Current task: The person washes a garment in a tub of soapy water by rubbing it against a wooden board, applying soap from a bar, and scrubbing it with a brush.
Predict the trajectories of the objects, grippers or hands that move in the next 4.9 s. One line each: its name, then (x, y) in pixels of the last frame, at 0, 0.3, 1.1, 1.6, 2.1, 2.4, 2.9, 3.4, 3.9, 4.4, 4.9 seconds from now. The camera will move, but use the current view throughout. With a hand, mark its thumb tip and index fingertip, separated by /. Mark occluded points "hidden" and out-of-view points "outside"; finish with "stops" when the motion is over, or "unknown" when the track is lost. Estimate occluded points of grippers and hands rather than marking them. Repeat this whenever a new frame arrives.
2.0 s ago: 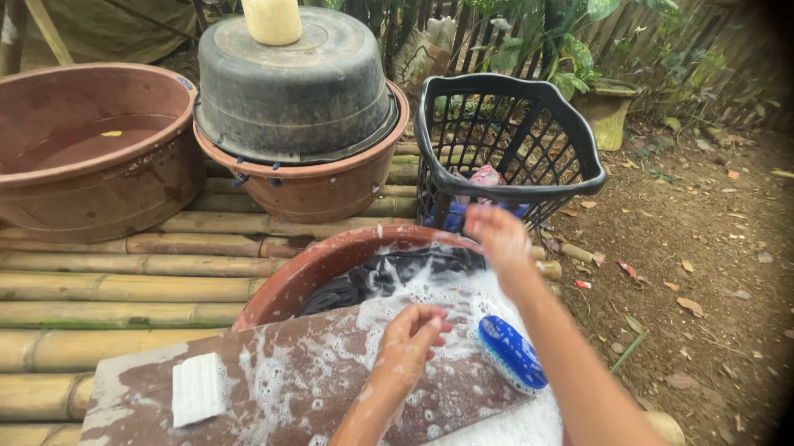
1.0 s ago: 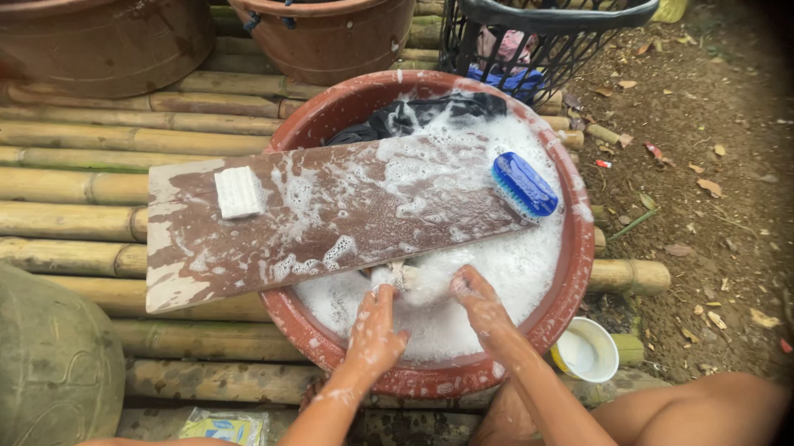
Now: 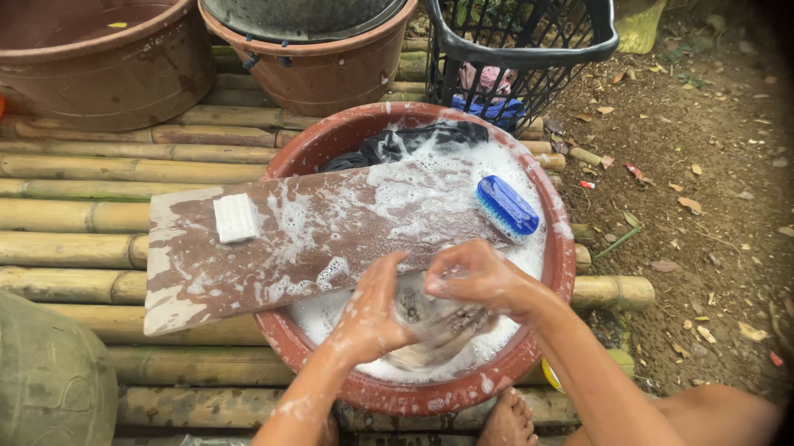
cream floral-print shorts: (437, 320) (447, 296) (418, 240) (394, 252) (412, 210) (377, 231) (380, 219) (381, 225) (383, 237) (393, 152) (392, 209)
white soap bar: (236, 218) (236, 218) (236, 218) (236, 218) (236, 218) (236, 218) (225, 210) (462, 216) (430, 250) (502, 160) (445, 336)
left hand: (431, 340)/(402, 255) (455, 266)/(451, 276) (318, 224)/(353, 204) (362, 283)/(362, 265) (324, 189)/(331, 178) (338, 258)/(322, 231) (339, 261)/(337, 252) (363, 262)/(358, 242) (367, 231)/(340, 187) (322, 152)/(327, 153) (314, 252)/(307, 249)
right hand: (434, 278)/(437, 265) (459, 223)/(461, 222) (549, 175)/(551, 169) (434, 323)/(452, 299) (504, 177)/(516, 156) (360, 197)/(355, 188) (226, 225)/(233, 203) (456, 227)/(472, 198) (413, 233)/(418, 225) (487, 143)/(494, 146) (459, 315)/(456, 318)

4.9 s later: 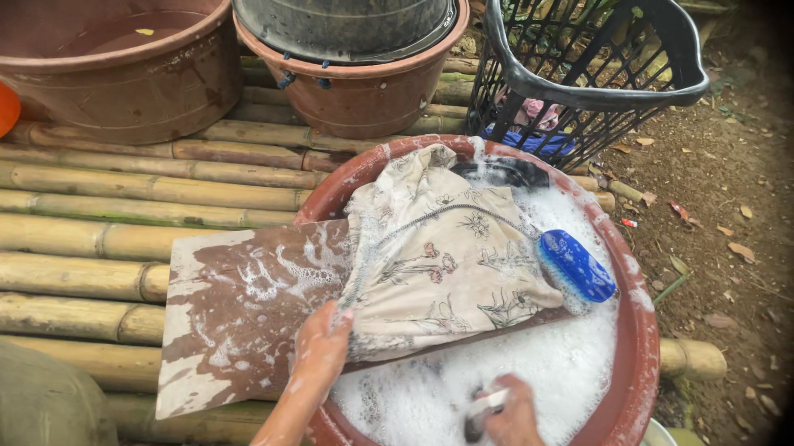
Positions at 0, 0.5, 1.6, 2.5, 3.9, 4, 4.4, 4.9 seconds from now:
cream floral-print shorts: (440, 260) (419, 261) (408, 267) (417, 270) (419, 287) (419, 287) (431, 285) (403, 297)
white soap bar: (489, 401) (482, 272) hidden hidden (496, 235) (510, 251) (569, 317) hidden
left hand: (349, 314)/(338, 305) (331, 326)/(328, 319) (327, 330)/(316, 312) (357, 274)/(358, 270) (350, 332)/(343, 321) (371, 286)/(344, 268) (338, 307)/(341, 295) (327, 350)/(320, 328)
right hand: (504, 375)/(499, 377) (473, 267)/(477, 248) (459, 231)/(472, 210) (515, 310)/(529, 317) (480, 237)/(492, 221) (466, 226)/(479, 212) (551, 269)/(554, 278) (435, 276)/(415, 264)

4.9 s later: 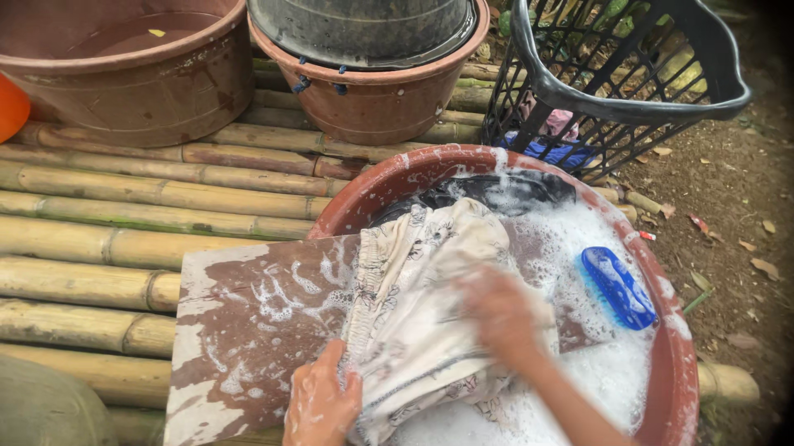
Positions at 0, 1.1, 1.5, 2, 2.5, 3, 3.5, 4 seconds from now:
cream floral-print shorts: (434, 316) (447, 323) (450, 336) (450, 329) (451, 329) (463, 327) (459, 363) (492, 263)
white soap bar: hidden hidden hidden hidden (457, 249) (557, 283) (513, 426) (605, 336)
left hand: (351, 370)/(343, 344) (378, 288)/(378, 279) (355, 342)/(354, 339) (355, 346)/(351, 334) (355, 345)/(349, 337) (402, 367)/(357, 328) (397, 386)/(387, 352) (407, 253)/(403, 225)
right hand: (470, 295)/(447, 280) (530, 302)/(535, 281) (471, 315)/(488, 280) (497, 263)/(506, 245) (445, 263)/(446, 254) (539, 290)/(561, 266) (489, 417)/(501, 394) (577, 296)/(556, 259)

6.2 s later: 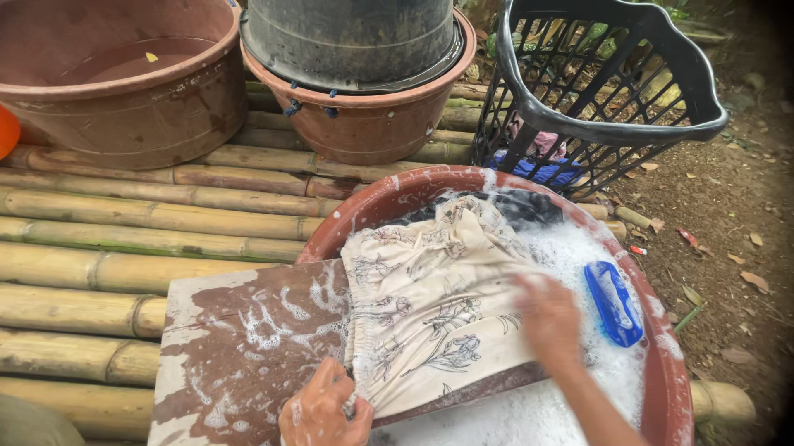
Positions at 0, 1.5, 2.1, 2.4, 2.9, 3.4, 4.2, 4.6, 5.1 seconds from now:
cream floral-print shorts: (440, 304) (458, 305) (457, 318) (461, 306) (463, 314) (453, 318) (459, 307) (457, 323) (461, 329)
white soap bar: hidden hidden hidden (398, 343) (523, 242) (480, 277) (393, 348) (552, 267) (608, 387)
left hand: (360, 398)/(352, 390) (351, 382)/(345, 362) (342, 386)/(337, 370) (348, 385)/(343, 369) (400, 289)/(367, 278) (366, 381)/(368, 362) (362, 378)/(353, 359) (366, 377)/(353, 357) (367, 343)/(372, 338)
right hand: (506, 298)/(502, 278) (410, 342)/(401, 321) (397, 268)/(386, 252) (414, 353)/(402, 331) (509, 251)/(529, 227) (547, 342)/(564, 321) (404, 368)/(391, 345) (529, 269)/(548, 256) (583, 367)/(610, 337)

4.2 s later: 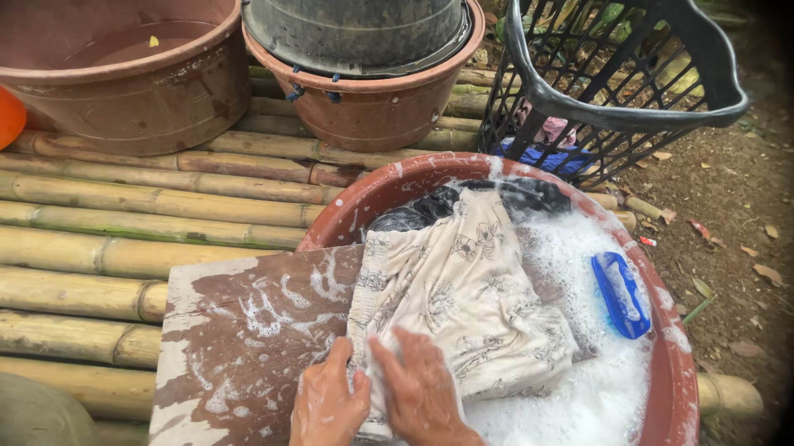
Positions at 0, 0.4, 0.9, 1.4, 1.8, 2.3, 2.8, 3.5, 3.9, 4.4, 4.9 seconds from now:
cream floral-print shorts: (459, 304) (457, 320) (461, 326) (465, 329) (467, 332) (461, 326) (466, 331) outside (488, 346) (495, 333) (474, 337)
white soap bar: (391, 343) (557, 265) (611, 389) (410, 309) (375, 313) (327, 317) (272, 323) stops
blue scrub brush: (620, 294) (620, 294) (620, 294) (620, 294) (620, 294) (620, 294) (620, 294) (620, 294) (611, 275) (433, 353) (526, 288)
left hand: (358, 373)/(349, 353) (362, 371)/(350, 351) (363, 337)/(369, 333) (363, 350)/(353, 352) (367, 349)/(357, 347) (369, 350)/(361, 347) (371, 362)/(360, 358) outside (424, 372)/(405, 367) (394, 361)/(383, 363) (392, 364)/(383, 370)
right hand: (401, 363)/(388, 340) (532, 266)/(553, 254) (585, 369)/(614, 339) (416, 336)/(409, 307) (445, 301)/(444, 287) (476, 238)/(476, 219) (348, 293)/(355, 258) outside/(644, 440) (592, 279)/(641, 255) (449, 378)/(441, 335) (504, 314)/(497, 283)

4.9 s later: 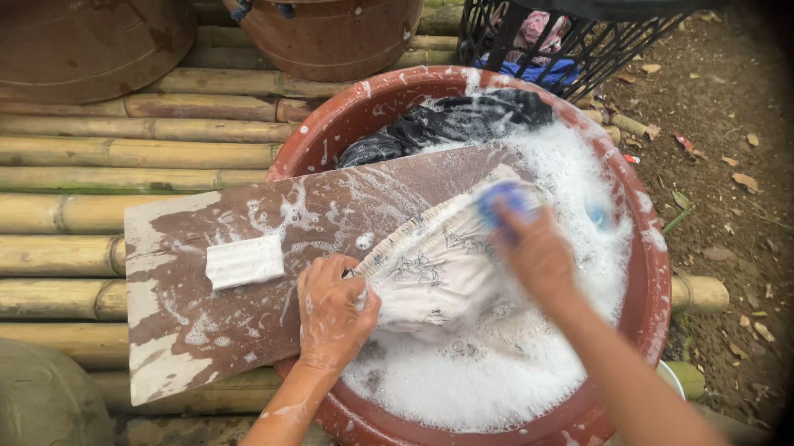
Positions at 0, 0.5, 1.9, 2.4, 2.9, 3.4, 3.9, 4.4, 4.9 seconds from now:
cream floral-print shorts: (453, 263) (456, 260) (471, 288) (626, 324) (490, 272) (445, 290) (460, 283) (453, 276) (473, 280)
blue scrub brush: (506, 213) (483, 201) (483, 252) outside (406, 285) (473, 228) (521, 185) (498, 179) (533, 201)
left hand: (370, 296)/(361, 302) (372, 299)/(361, 303) (432, 282)/(429, 287) (447, 385)/(419, 363) (367, 287)/(353, 285) (360, 288)/(342, 293) (359, 287)/(345, 293) (363, 287)/(348, 294) (402, 294)/(397, 294)
right hand: (485, 241)/(477, 211) (475, 224)/(479, 192) (499, 254)/(469, 204) outside (426, 292)/(424, 247) (479, 237)/(486, 213) (493, 203)/(498, 174) (484, 207)/(513, 168) (528, 205)/(537, 179)

